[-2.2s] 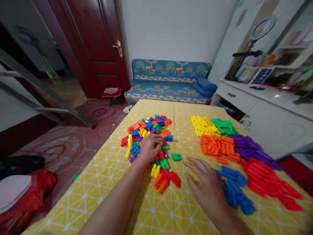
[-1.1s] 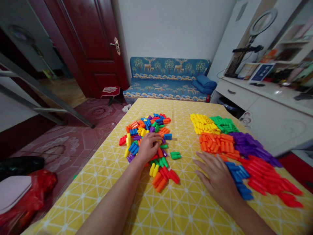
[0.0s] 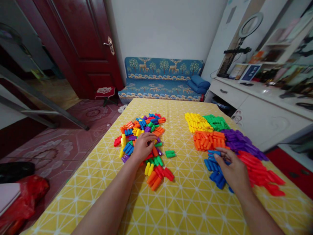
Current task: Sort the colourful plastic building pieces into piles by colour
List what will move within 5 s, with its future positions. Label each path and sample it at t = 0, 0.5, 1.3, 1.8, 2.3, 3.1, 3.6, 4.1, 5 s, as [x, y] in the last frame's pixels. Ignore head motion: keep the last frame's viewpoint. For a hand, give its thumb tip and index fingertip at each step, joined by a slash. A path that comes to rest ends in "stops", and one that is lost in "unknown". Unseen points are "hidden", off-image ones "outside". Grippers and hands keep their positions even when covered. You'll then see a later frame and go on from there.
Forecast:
blue plastic piece: [214, 155] [210, 157] [207, 155] stops
green plastic piece: [170, 154] [170, 154] [163, 147] hidden hidden hidden hidden hidden hidden
blue plastic piece: [129, 149] [129, 149] [129, 149] [129, 149] [129, 149] [140, 130] [165, 138] [216, 154] hidden
bunch of red plastic pieces: [168, 174] [168, 174] [168, 174] [166, 173] [158, 147] [161, 147] stops
left hand: [153, 141]/[159, 140] [153, 141]/[159, 140] [153, 141]/[159, 139] [153, 141]/[159, 140] [147, 134]/[152, 132] [142, 131]/[141, 127] [159, 139]/[162, 135] [158, 140]/[162, 139] [159, 142]/[163, 142]
right hand: [216, 154]/[217, 150] [205, 155]/[207, 152] [164, 150]/[159, 143] [160, 173]/[163, 158] [157, 147]/[162, 135] [163, 142]/[164, 133] [164, 138]/[165, 136] [213, 153]/[214, 149] [168, 149]/[164, 140]

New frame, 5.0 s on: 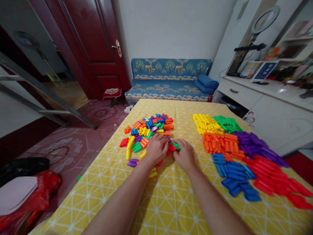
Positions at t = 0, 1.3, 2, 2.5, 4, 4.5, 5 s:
bunch of red plastic pieces: [171, 148] [170, 150] [178, 143] [175, 143] hidden hidden hidden
red plastic piece: [159, 163] [159, 163] [164, 143] [154, 142] hidden hidden hidden
left hand: [167, 143]/[171, 143] [157, 144]/[161, 143] [166, 148]/[166, 141] [154, 127]/[160, 133] [171, 152]/[174, 147] [171, 152]/[174, 148] [140, 131]/[142, 128]
right hand: [176, 151]/[172, 141] [170, 152]/[165, 147] [178, 141]/[177, 138] [175, 142]/[174, 138] unknown

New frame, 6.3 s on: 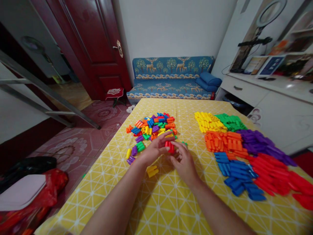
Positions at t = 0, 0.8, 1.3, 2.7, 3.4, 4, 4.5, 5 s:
bunch of orange plastic pieces: hidden hidden [155, 149] [171, 147] [170, 143] [170, 143] [189, 136] [220, 136]
bunch of orange plastic pieces: hidden hidden hidden hidden [161, 137] [164, 141] [168, 140] [167, 140]
left hand: [172, 149]/[173, 133] [160, 135]/[161, 133] [155, 142]/[154, 139] [165, 135]/[168, 136] [167, 140]/[165, 135] [167, 145]/[169, 133] [170, 142]/[169, 136] [170, 141]/[168, 135]

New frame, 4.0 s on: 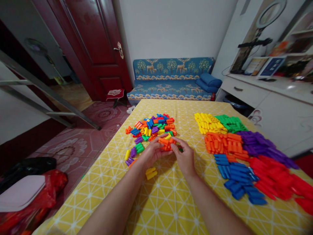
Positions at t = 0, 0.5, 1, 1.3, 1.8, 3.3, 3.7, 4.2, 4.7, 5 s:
bunch of orange plastic pieces: [169, 144] [188, 138] [219, 138] [213, 137] hidden hidden hidden hidden hidden hidden
bunch of orange plastic pieces: [163, 142] [167, 142] [166, 141] [166, 141] [180, 137] [224, 137] [216, 137] hidden hidden hidden
orange plastic piece: [129, 131] [129, 131] [129, 131] [129, 131] [129, 131] [129, 131] [129, 131] [130, 131] [159, 143] [165, 144]
left hand: [166, 146]/[168, 134] [169, 143]/[168, 137] [169, 142]/[167, 137] [169, 142]/[168, 138] [171, 145]/[171, 141] [166, 139]/[162, 149] [147, 129]/[148, 134] [135, 135]/[135, 126] [161, 136]/[162, 134] [164, 139]/[166, 134]
right hand: [173, 143]/[172, 138] [190, 138]/[195, 134] [222, 137]/[234, 137] [211, 136]/[217, 131] [183, 140]/[185, 137] [226, 137]/[232, 141] [218, 137]/[225, 134] [178, 142]/[178, 137] [172, 145]/[173, 137] [166, 150]/[167, 137]

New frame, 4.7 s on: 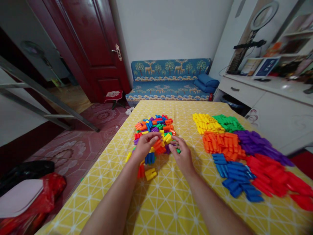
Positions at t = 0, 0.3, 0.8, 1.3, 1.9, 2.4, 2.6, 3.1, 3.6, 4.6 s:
orange plastic piece: [157, 144] [164, 145] [165, 153] [215, 136] hidden hidden hidden hidden hidden hidden
yellow plastic piece: [151, 174] [151, 174] [151, 174] [151, 174] [151, 174] [151, 174] [151, 174] [151, 174] [158, 166] hidden
left hand: [159, 137]/[161, 135] [163, 140]/[165, 135] [170, 145]/[170, 139] [165, 139]/[165, 138] [147, 131]/[149, 130] [152, 134]/[148, 125] [161, 135]/[159, 126] [162, 150]/[166, 134] [160, 168]/[160, 151] [153, 121]/[151, 120]
right hand: [171, 145]/[171, 137] [165, 150]/[165, 138] [165, 155]/[162, 148] [208, 135]/[214, 135] [189, 139]/[194, 131] [169, 146]/[176, 134] [169, 147]/[176, 134] [169, 147]/[176, 134] [170, 146]/[175, 134] [176, 141]/[178, 134]

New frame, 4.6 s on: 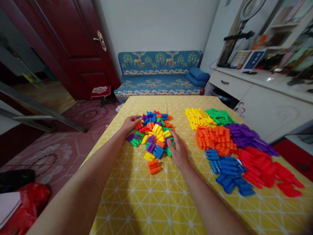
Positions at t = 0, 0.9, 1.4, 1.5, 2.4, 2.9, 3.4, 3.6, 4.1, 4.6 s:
bunch of yellow plastic pieces: [160, 135] [160, 135] [162, 138] [163, 138] [169, 133] [172, 129] [162, 139] [163, 140] [198, 115] [201, 116]
left hand: [143, 119]/[142, 118] [158, 143]/[161, 133] [155, 141]/[157, 136] [155, 140]/[156, 136] [154, 136]/[153, 136] [150, 138]/[152, 133] [159, 144]/[159, 135] [159, 142]/[160, 138] [155, 139]/[157, 135] [155, 138]/[156, 133]
right hand: [169, 140]/[171, 131] [167, 144]/[167, 132] [166, 144]/[165, 136] [167, 143]/[166, 136] unknown

